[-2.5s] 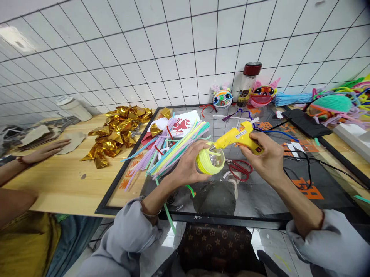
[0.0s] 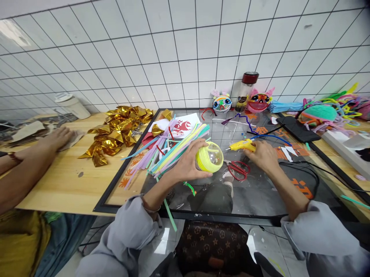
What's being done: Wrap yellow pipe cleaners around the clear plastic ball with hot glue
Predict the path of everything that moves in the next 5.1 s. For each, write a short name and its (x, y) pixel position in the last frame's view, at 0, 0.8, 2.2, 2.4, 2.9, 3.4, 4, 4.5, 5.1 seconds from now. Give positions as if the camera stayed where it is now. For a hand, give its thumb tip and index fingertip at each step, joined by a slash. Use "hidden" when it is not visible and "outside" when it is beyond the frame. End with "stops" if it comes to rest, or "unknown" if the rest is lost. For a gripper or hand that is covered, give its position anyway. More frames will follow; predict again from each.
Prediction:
left hand: (212, 177)/(209, 146) (215, 169)/(219, 145) (215, 169)/(219, 145) (216, 169)/(219, 146) (216, 170)/(219, 146) (216, 157)/(218, 144) (219, 158)/(218, 145) (217, 160)/(219, 146) (216, 163)/(215, 143)
right hand: (244, 149)/(250, 147) (225, 151)/(220, 151) (222, 156)/(217, 159) (221, 156)/(217, 160) (221, 158)/(218, 162) (219, 158)/(216, 161) (224, 160)/(216, 162) (226, 159)/(216, 161) (228, 153)/(218, 150)

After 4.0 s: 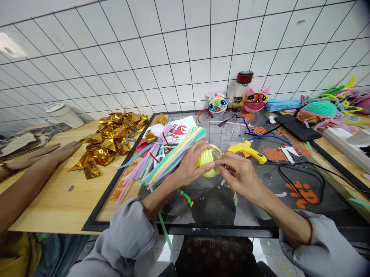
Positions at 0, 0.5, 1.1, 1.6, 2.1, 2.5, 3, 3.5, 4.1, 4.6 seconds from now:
right hand: (221, 166)/(213, 169) (223, 165)/(212, 168) (225, 158)/(214, 155) (224, 157)/(211, 151) (215, 147)/(213, 144) (213, 155)/(212, 146) (212, 155)/(212, 146) (212, 155)/(212, 145) (213, 156)/(212, 145) (215, 151)/(215, 144)

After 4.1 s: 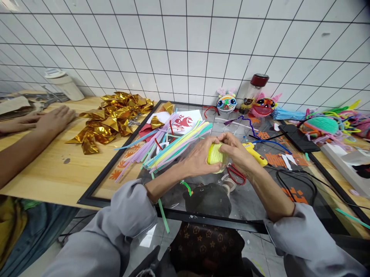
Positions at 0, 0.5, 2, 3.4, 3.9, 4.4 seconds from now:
right hand: (220, 151)/(220, 141) (223, 147)/(223, 141) (226, 139)/(227, 141) (221, 158)/(224, 160) (221, 160)/(224, 161) (223, 151)/(223, 157)

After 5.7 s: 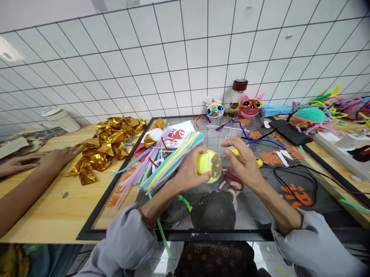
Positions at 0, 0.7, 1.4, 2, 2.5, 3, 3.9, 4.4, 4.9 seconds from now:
left hand: (210, 174)/(208, 153) (209, 177)/(207, 156) (209, 178)/(207, 156) (208, 176)/(207, 154) (210, 176)/(208, 154) (210, 176)/(207, 154) (211, 176)/(216, 150) (211, 177)/(216, 152) (212, 176)/(214, 149)
right hand: (224, 150)/(220, 151) (225, 155)/(213, 156) (226, 155)/(213, 154) (226, 157)/(211, 155) (219, 163)/(205, 162) (219, 155)/(215, 156) (215, 151)/(214, 155) (221, 147)/(222, 153) (216, 151)/(213, 156)

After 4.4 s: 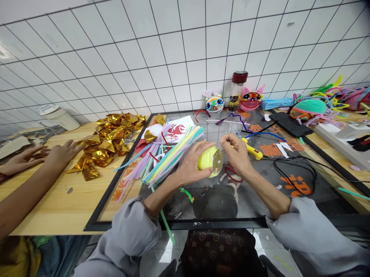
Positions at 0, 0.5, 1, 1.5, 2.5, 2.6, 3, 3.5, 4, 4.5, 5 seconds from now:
left hand: (211, 169)/(217, 145) (213, 169)/(215, 142) (212, 169)/(216, 142) (213, 169)/(217, 142) (211, 167)/(210, 138) (211, 167)/(210, 138) (209, 166)/(207, 139) (208, 168)/(202, 144) (208, 167)/(199, 145) (209, 162)/(200, 139) (211, 167)/(205, 139)
right hand: (221, 140)/(222, 146) (216, 144)/(214, 149) (214, 144)/(214, 150) (225, 140)/(223, 147) (220, 151)/(209, 153) (220, 152)/(209, 155) (218, 157)/(207, 159) (218, 157)/(206, 158) (220, 155)/(205, 148) (218, 155)/(203, 147) (222, 160)/(210, 151)

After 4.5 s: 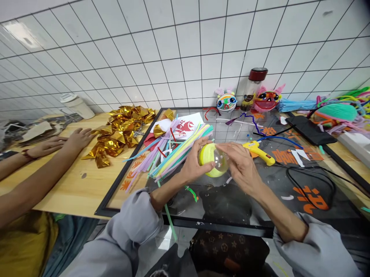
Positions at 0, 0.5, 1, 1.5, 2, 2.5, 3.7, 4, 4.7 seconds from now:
left hand: (217, 164)/(209, 139) (219, 168)/(215, 140) (219, 167)/(217, 140) (223, 166)/(219, 140) (223, 166)/(219, 139) (223, 166)/(218, 138) (213, 167)/(225, 148) (215, 168)/(225, 150) (215, 166)/(224, 152)
right hand: (227, 157)/(212, 148) (232, 164)/(219, 153) (231, 164)/(220, 155) (228, 164)/(219, 156) (227, 164)/(218, 155) (230, 162)/(221, 150) (225, 162)/(215, 152) (224, 163)/(216, 153) (227, 164)/(212, 159)

